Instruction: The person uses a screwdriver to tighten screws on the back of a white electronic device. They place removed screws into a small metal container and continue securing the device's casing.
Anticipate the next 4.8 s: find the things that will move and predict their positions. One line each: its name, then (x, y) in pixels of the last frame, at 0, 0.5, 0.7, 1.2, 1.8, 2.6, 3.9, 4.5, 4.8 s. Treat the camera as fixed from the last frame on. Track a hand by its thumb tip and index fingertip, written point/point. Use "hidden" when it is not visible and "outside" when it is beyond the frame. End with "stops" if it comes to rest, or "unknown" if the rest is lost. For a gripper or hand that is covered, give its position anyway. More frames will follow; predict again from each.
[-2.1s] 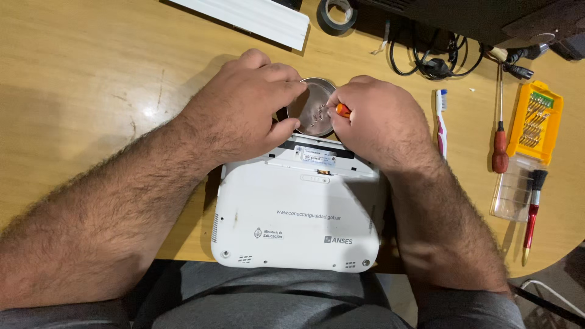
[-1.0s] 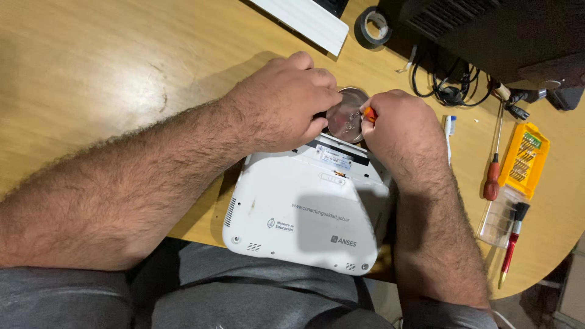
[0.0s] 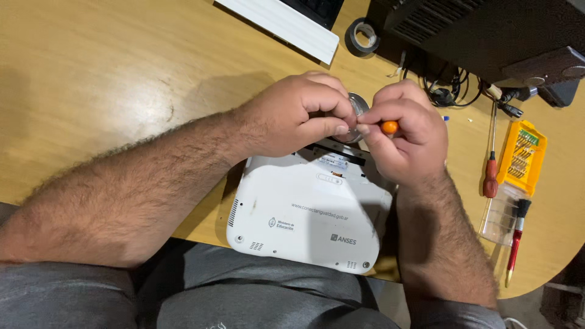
red and orange screwdriver: (388, 127) (382, 140) (412, 138) (425, 148) (423, 151) (423, 155) (284, 290) (236, 253) (232, 250)
tiny metal screw: (356, 126) (348, 137) (348, 132) (346, 131) (346, 132) (352, 133) (241, 266) hidden hidden
left hand: (347, 128)/(351, 129) (340, 134)/(340, 135) (342, 131)/(340, 132) (343, 132)/(341, 129) (345, 133)/(341, 131) (345, 132)/(340, 129) (289, 134)/(289, 131) (284, 150)/(288, 128) (285, 148)/(288, 126)
right hand: (362, 121)/(365, 118) (348, 133)/(353, 132) (416, 151)/(413, 139) (455, 169)/(452, 140) (452, 170)/(446, 142) (454, 181)/(451, 150) (287, 314)/(296, 308) (249, 268)/(244, 259) (250, 267)/(239, 258)

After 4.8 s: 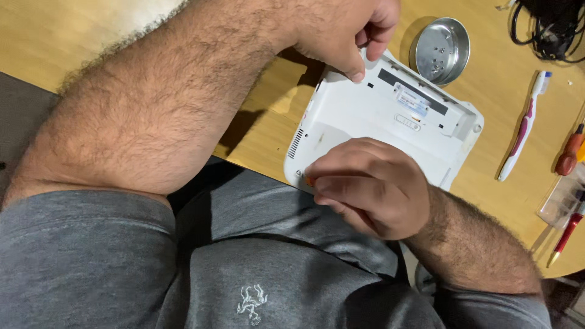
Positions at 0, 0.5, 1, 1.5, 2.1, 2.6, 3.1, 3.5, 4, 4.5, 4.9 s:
red and orange screwdriver: (312, 181) (307, 175) (317, 180) (324, 190) (334, 204) (318, 195) (321, 190) (323, 185) (326, 180) (320, 190) (318, 187)
left hand: (356, 83)/(368, 55) (354, 82)/(363, 55) (353, 81)/(363, 56) (349, 79)/(363, 64) (355, 82)/(366, 62) (354, 82)/(368, 62) (354, 81)/(367, 61) (360, 84)/(370, 64) (357, 84)/(369, 62) (328, 94)/(365, 56) (313, 95)/(365, 58)
right hand: (328, 202)/(321, 190) (318, 195)/(311, 184) (332, 201)/(311, 189) (324, 222)/(300, 200) (325, 222)/(334, 216) (297, 222)/(305, 209) (338, 219)/(303, 200) (316, 207)/(317, 197) (306, 220)/(325, 192) (314, 204)/(322, 203) (300, 204)/(312, 199)

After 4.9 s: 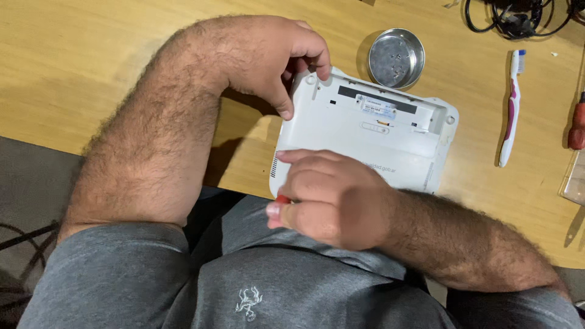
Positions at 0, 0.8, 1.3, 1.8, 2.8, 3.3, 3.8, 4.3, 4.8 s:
red and orange screwdriver: (282, 198) (300, 206) (301, 200) (296, 191) (298, 198) (294, 196) (302, 201) stops
left hand: (283, 121)/(323, 82) (285, 121)/(332, 87) (290, 123)/(335, 85) (294, 121)/(335, 81) (294, 124)/(336, 83) (293, 124)/(336, 86) (293, 118)/(336, 88) stops
right hand: (269, 214)/(278, 209) (282, 236)/(310, 221) (289, 222)/(296, 210) (288, 213)/(300, 204) (287, 219)/(309, 208) (286, 227)/(292, 208) (296, 221)/(295, 211) (294, 214)/(294, 207) (291, 215)/(299, 206)

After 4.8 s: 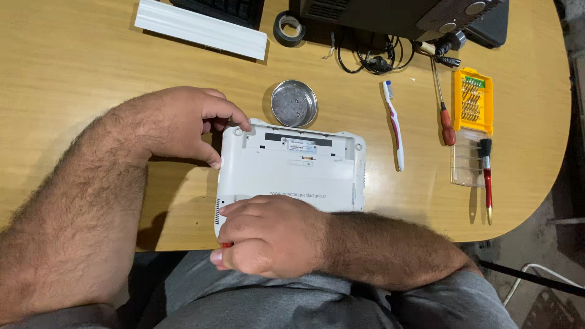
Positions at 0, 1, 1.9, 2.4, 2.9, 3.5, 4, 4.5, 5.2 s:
red and orange screwdriver: (226, 245) (345, 92) (337, 99) (336, 117) (328, 121) (325, 126) (326, 130) (316, 137) (338, 129)
left hand: (216, 169)/(250, 134) (264, 184)/(284, 124) (265, 185)/(284, 123) (281, 140)/(291, 107) (286, 128)/(281, 129) (278, 126)/(286, 123) (265, 122)/(277, 120) (272, 130)/(282, 126) (274, 131)/(289, 120)
right hand: (218, 262)/(226, 251) (339, 93)/(359, 77) (334, 99)/(344, 85) (336, 117)/(359, 100) (325, 119)/(349, 106) (324, 127)/(343, 116) (322, 132)/(344, 128) (316, 140)/(334, 135) (340, 136)/(368, 117)

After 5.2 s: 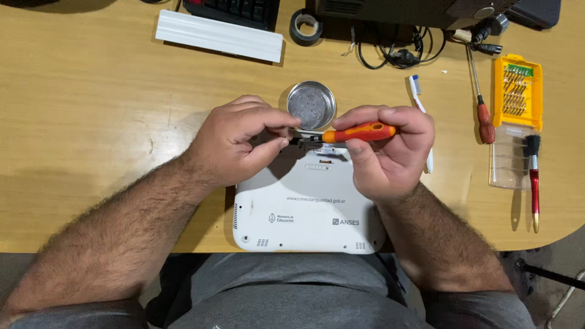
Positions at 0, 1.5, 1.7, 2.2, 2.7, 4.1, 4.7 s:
red and orange screwdriver: (349, 134) (329, 151) (329, 152) (325, 155) (357, 160) (371, 251) (370, 255)
tiny metal screw: (297, 130) hidden hidden hidden (305, 165) (354, 242) hidden
left hand: (285, 136)/(300, 125) (293, 149)/(303, 139) (296, 152)/(303, 146) (298, 153)/(304, 150) (286, 140)/(292, 133) (283, 148)/(287, 131) (283, 148)/(286, 130)
right hand: (352, 142)/(382, 121) (325, 161)/(347, 148) (322, 163)/(345, 148) (319, 166)/(337, 154) (357, 168)/(389, 140) (387, 275)/(379, 251) (360, 271)/(377, 265)

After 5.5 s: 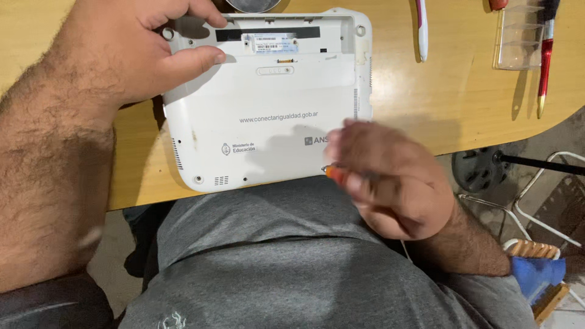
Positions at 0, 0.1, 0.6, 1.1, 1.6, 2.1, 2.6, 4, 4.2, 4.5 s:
red and orange screwdriver: (340, 176) (339, 194) (351, 179) (355, 177) (341, 189) (355, 181) (394, 175) (368, 168) (366, 168) (354, 182)
right hand: (354, 196)/(346, 185) (339, 219)/(337, 209) (355, 199)/(363, 191) (341, 207)/(376, 183) (342, 196)/(309, 171) (339, 207)/(373, 185) (390, 200)/(433, 177) (357, 197)/(391, 172) (354, 189)/(384, 172) (354, 193)/(345, 173)

